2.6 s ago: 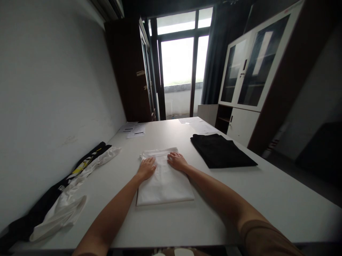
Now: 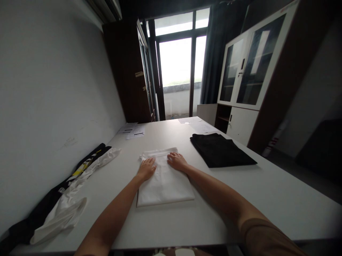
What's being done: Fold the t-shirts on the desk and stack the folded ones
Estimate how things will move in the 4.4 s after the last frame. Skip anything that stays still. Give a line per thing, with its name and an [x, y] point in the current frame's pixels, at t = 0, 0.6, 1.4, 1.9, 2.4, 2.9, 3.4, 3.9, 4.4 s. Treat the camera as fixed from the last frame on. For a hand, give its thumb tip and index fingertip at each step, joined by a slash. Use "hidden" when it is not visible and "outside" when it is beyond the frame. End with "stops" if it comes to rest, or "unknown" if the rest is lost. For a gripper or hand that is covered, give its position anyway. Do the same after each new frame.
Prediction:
left hand: [155, 166]/[156, 159] [155, 166]/[155, 159] [155, 166]/[156, 159] [155, 166]/[156, 159] [155, 166]/[156, 159] [155, 166]/[156, 159] [155, 166]/[156, 159] [155, 166]/[156, 159] [148, 163]/[147, 158]

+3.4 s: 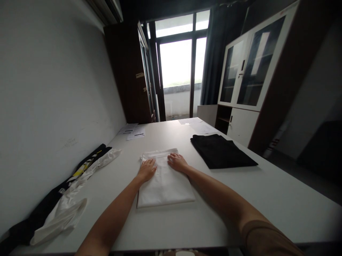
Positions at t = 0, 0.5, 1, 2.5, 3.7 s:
left hand: [156, 167]/[156, 160] [156, 167]/[156, 160] [149, 164]/[148, 159] [174, 183]/[176, 172] [169, 175]/[173, 170]
right hand: [168, 162]/[167, 158] [168, 162]/[168, 158] [169, 161]/[169, 157] [177, 155]/[177, 154] [175, 157]/[174, 152]

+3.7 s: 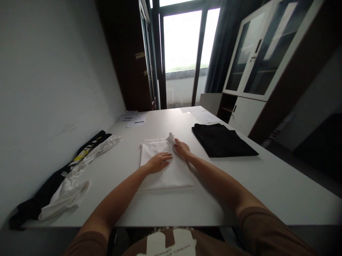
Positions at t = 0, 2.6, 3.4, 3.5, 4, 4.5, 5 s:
folded white t-shirt: [163, 164] hidden [223, 141] stops
off-white t-shirt: [75, 179] [75, 179] [109, 163] [121, 156] [160, 171] [160, 167] [159, 167]
left hand: [169, 163]/[173, 158] [142, 151]/[142, 148] [124, 157]/[124, 155] [139, 159]/[140, 157] [159, 160]/[159, 155] [159, 145]/[158, 145] [159, 145]/[157, 146]

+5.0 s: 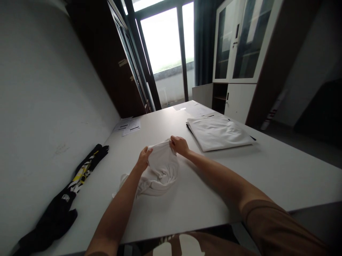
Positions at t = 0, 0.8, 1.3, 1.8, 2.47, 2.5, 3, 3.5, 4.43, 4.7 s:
off-white t-shirt: [156, 172] [154, 171] [154, 170] [148, 162] [149, 164] [149, 164] [149, 156] [151, 158] [151, 166] [151, 167]
left hand: [154, 149]/[153, 150] [149, 147]/[148, 148] [150, 147]/[149, 148] [132, 150]/[131, 152] [140, 152]/[139, 155] [139, 151]/[138, 154] [122, 149]/[126, 149] [136, 152]/[132, 155] [144, 154]/[142, 154] [145, 157]/[144, 158]
right hand: [172, 142]/[172, 142] [160, 151]/[159, 152] [165, 143]/[165, 145] [180, 133]/[179, 135] [169, 145]/[172, 145] [169, 144]/[172, 145] [185, 129]/[183, 132] [176, 134]/[176, 136] [168, 146]/[167, 143] [170, 148]/[172, 147]

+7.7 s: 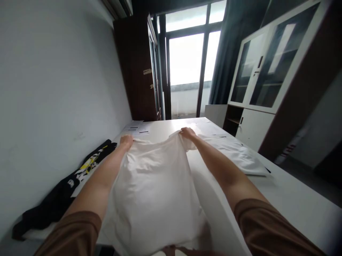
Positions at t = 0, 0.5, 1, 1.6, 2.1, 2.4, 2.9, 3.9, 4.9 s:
off-white t-shirt: [157, 191] [157, 191] [162, 191] [162, 186] [159, 179] [160, 182] [160, 178] [163, 174] [163, 174]
left hand: [135, 141]/[133, 142] [136, 146]/[135, 146] [156, 151]/[155, 148] [159, 150]/[159, 147] [192, 195]/[195, 182] [199, 219]/[203, 200] [190, 207]/[195, 193] [191, 218]/[194, 196] [194, 219]/[197, 195]
right hand: [181, 131]/[181, 132] [177, 141]/[177, 138] [173, 153]/[174, 149] [187, 146]/[189, 145] [196, 143]/[196, 140] [191, 141]/[190, 140] [174, 141]/[172, 141] [168, 145]/[166, 143] [174, 146]/[174, 144]

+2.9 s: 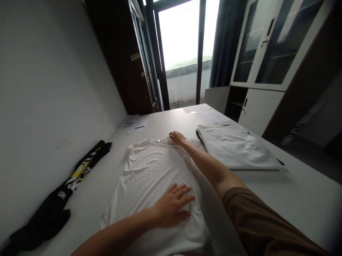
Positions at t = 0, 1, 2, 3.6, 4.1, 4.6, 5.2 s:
left hand: [190, 217]/[196, 200] [191, 235]/[194, 205] [195, 237]/[198, 204] unknown
right hand: [171, 136]/[169, 136] [165, 141]/[163, 139] [171, 143]/[172, 139] [184, 147]/[184, 144] [184, 148]/[184, 146] stops

